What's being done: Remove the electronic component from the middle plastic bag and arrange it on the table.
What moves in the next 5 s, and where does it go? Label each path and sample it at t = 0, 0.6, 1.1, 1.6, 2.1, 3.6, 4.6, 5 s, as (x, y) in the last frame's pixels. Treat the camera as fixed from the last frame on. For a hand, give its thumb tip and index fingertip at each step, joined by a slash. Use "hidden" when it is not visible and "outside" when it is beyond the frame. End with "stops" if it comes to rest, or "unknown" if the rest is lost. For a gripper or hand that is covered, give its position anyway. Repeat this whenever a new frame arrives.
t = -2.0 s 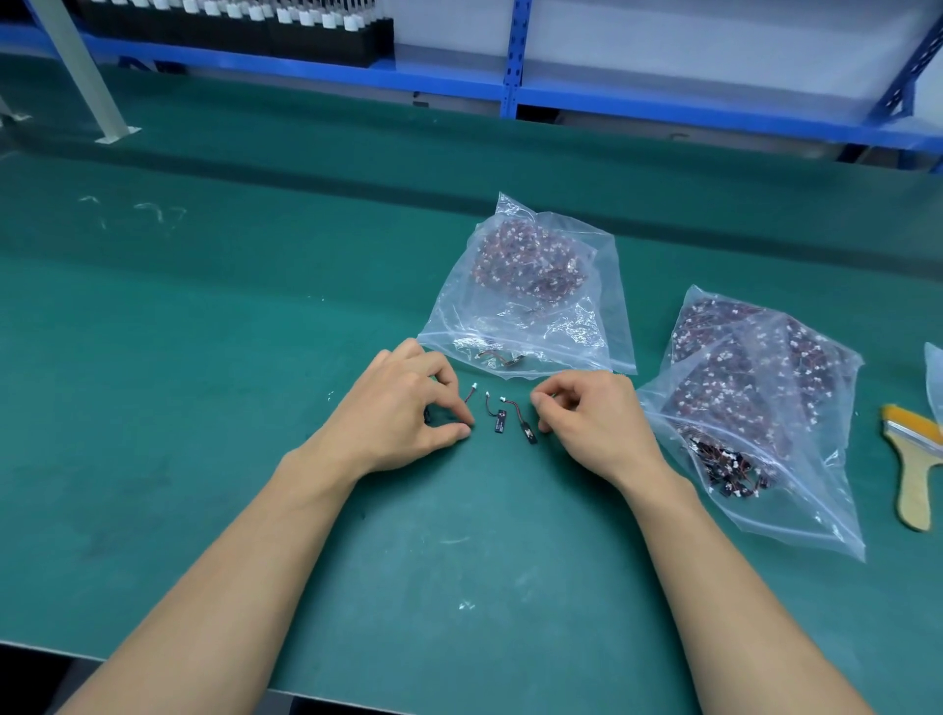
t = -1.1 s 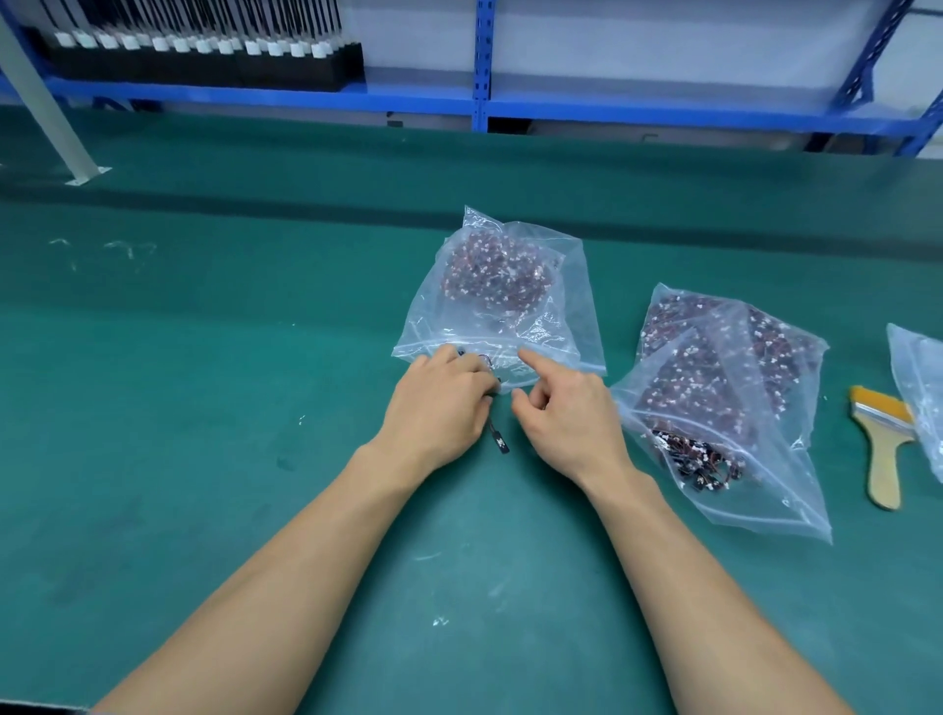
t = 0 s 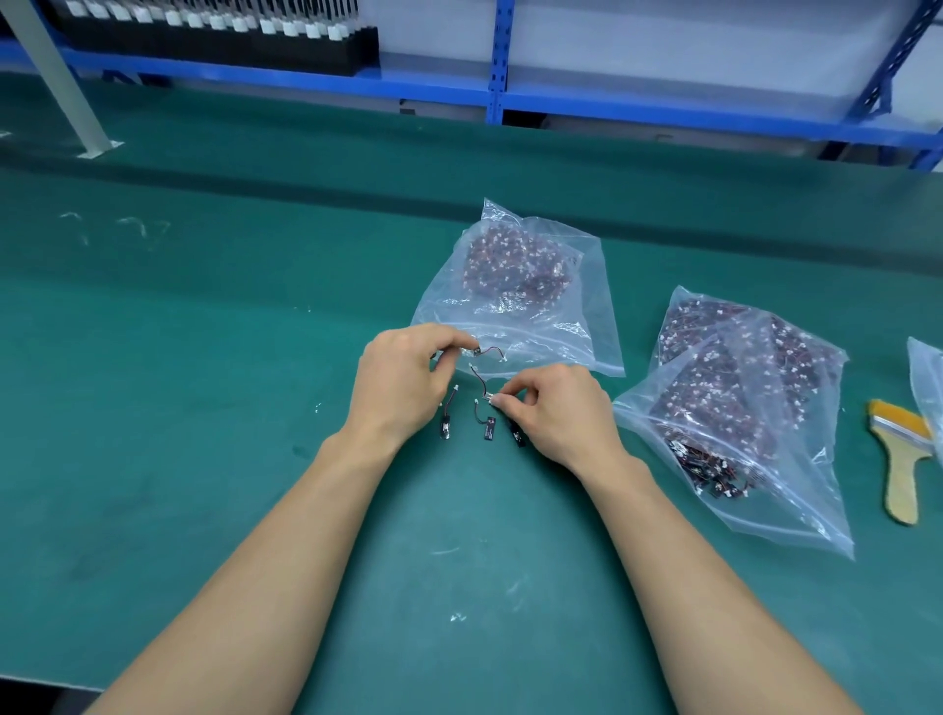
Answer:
small clear zip bag of components: (519, 292) (519, 292) (519, 292) (519, 292) (519, 292) (544, 263) stops
small wired circuit board: (488, 392) (520, 412) (548, 431) stops
small wired circuit board: (480, 351) (490, 355) (501, 350) (536, 385) (417, 463) hidden hidden hidden
left hand: (451, 349)/(473, 343) (454, 355)/(478, 357) (492, 346)/(498, 345) (525, 394)/(529, 379) (444, 345)/(461, 337) (513, 282)/(516, 294) (505, 295)/(513, 309) (501, 300)/(517, 298)
right hand: (490, 392)/(498, 400) (550, 404)/(563, 424) (550, 381)/(564, 409) (537, 364)/(536, 379) (418, 441)/(427, 462) (534, 349)/(560, 319) (530, 362)/(543, 333) (529, 363)/(542, 342)

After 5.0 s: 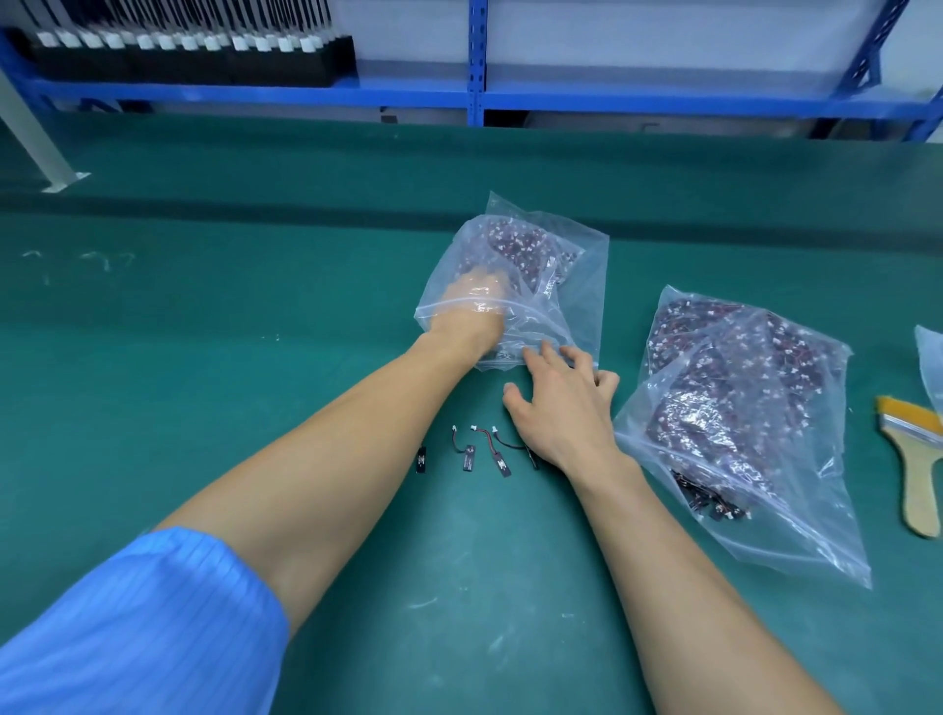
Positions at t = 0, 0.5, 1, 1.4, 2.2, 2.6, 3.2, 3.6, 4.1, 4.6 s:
small wired circuit board: hidden hidden hidden hidden hidden hidden (474, 363) (451, 410) (493, 413) (510, 414)
left hand: (480, 314)/(496, 311) (500, 317)/(501, 322) (499, 313)/(502, 323) (507, 317)/(507, 336) (479, 313)/(491, 322) (495, 339)/(511, 332) (439, 391)/(444, 381) (433, 415)/(438, 404) (438, 429)/(437, 407) (431, 432)/(427, 413)
right hand: (512, 382)/(526, 356) (512, 381)/(520, 348) (512, 381)/(520, 353) (513, 381)/(521, 357) (512, 379)/(520, 358) (511, 381)/(519, 366) (549, 372)/(523, 353) (436, 442)/(437, 412) (466, 431)/(464, 432) (476, 450)/(480, 452)

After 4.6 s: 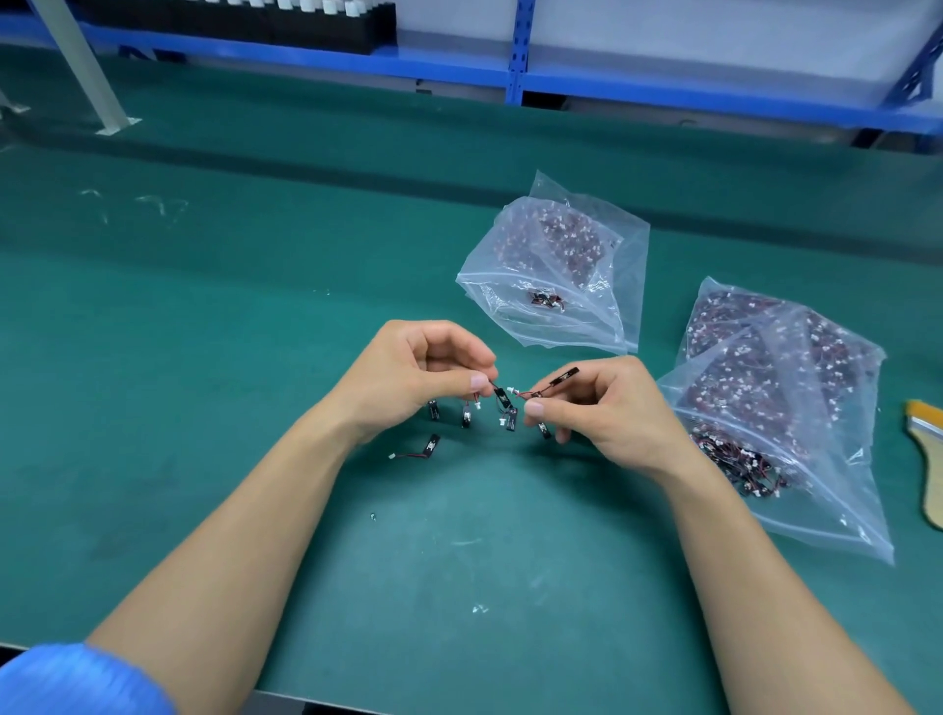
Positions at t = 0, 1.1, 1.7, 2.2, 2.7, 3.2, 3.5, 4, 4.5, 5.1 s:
small wired circuit board: (504, 401) hidden (516, 474) stops
small wired circuit board: (561, 377) (516, 474) (558, 471) stops
small wired circuit board: hidden hidden hidden hidden hidden (530, 348) (543, 380) (591, 476) stops
left hand: (488, 387)/(489, 367) (485, 411)/(496, 404) (494, 379)/(506, 371) (552, 320)/(540, 316) (542, 321)/(563, 295) (513, 340)/(538, 323) (519, 367)/(546, 341) (424, 316)/(441, 314) (429, 334)/(446, 335) (440, 342)/(454, 347)
right hand: (526, 408)/(531, 410) (521, 494)/(503, 443) (535, 428)/(556, 454) (533, 402)/(546, 425) (540, 393)/(544, 410) (548, 360)/(551, 351) (540, 382)/(546, 398) (591, 448)/(591, 459) (578, 371)/(581, 392) (574, 372)/(582, 391)

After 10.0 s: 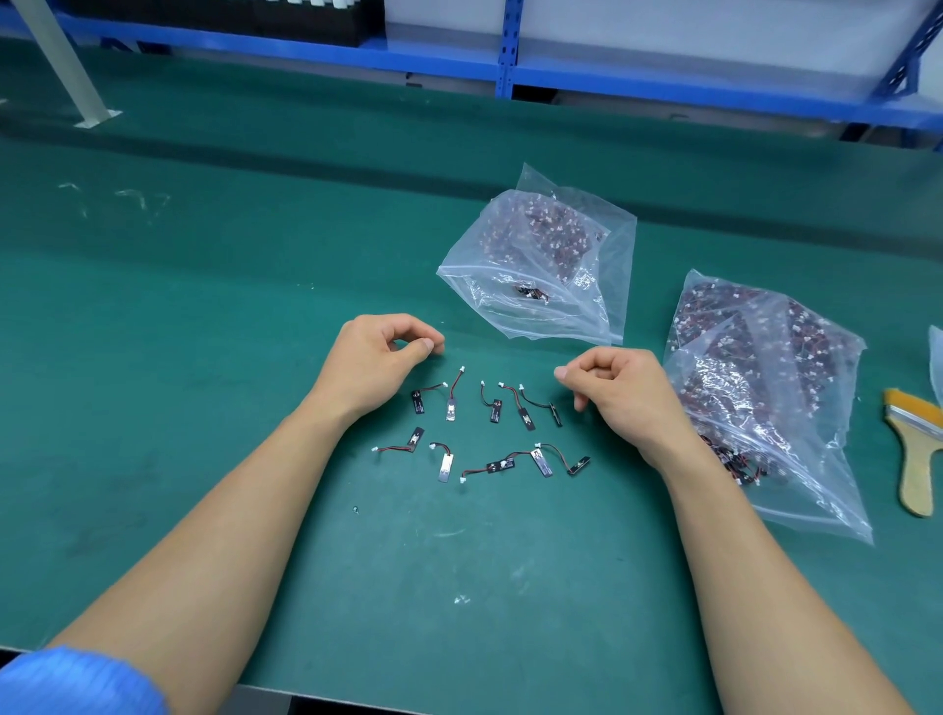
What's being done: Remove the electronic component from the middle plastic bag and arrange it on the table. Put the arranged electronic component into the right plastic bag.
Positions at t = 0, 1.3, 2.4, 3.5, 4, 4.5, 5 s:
left hand: (427, 339)/(441, 345) (603, 449)/(582, 402) (559, 432)/(536, 420) unknown
right hand: (555, 368)/(566, 385) (578, 329)/(568, 359) (564, 343)/(564, 375) (539, 315)/(553, 344) (516, 339)/(529, 362) (570, 313)/(562, 322) (568, 367)/(593, 280)

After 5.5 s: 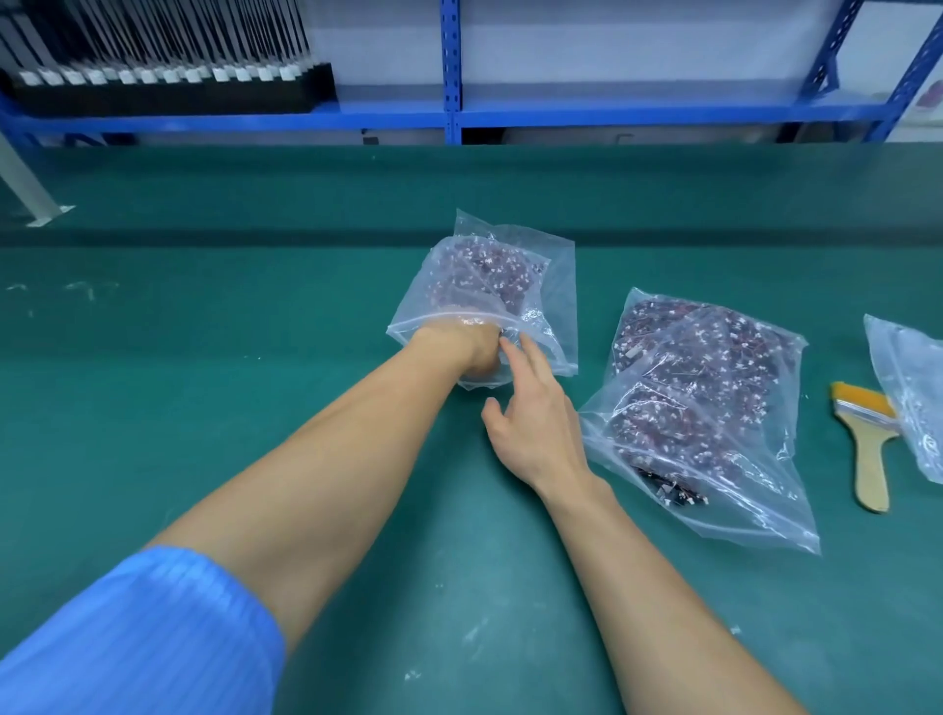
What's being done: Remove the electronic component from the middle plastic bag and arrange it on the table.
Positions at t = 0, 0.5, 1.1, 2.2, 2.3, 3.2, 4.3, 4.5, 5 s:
tangled bunch of wired components: hidden hidden (488, 359) (430, 435) (434, 436) (440, 523) (430, 531) stops
left hand: (491, 360)/(473, 367) (469, 333)/(478, 339) (471, 359)/(483, 348) (390, 419)/(395, 409) (380, 415)/(387, 408) (455, 542)/(455, 530) (419, 409)/(419, 415) (406, 403)/(406, 413) (392, 404)/(385, 409)
right hand: (494, 403)/(503, 337) (497, 399)/(523, 328) (512, 413)/(531, 331) (467, 433)/(455, 421) (473, 434)/(462, 424) (476, 426)/(469, 422) (489, 417)/(483, 420) (490, 416)/(485, 419) (425, 471)/(431, 472)

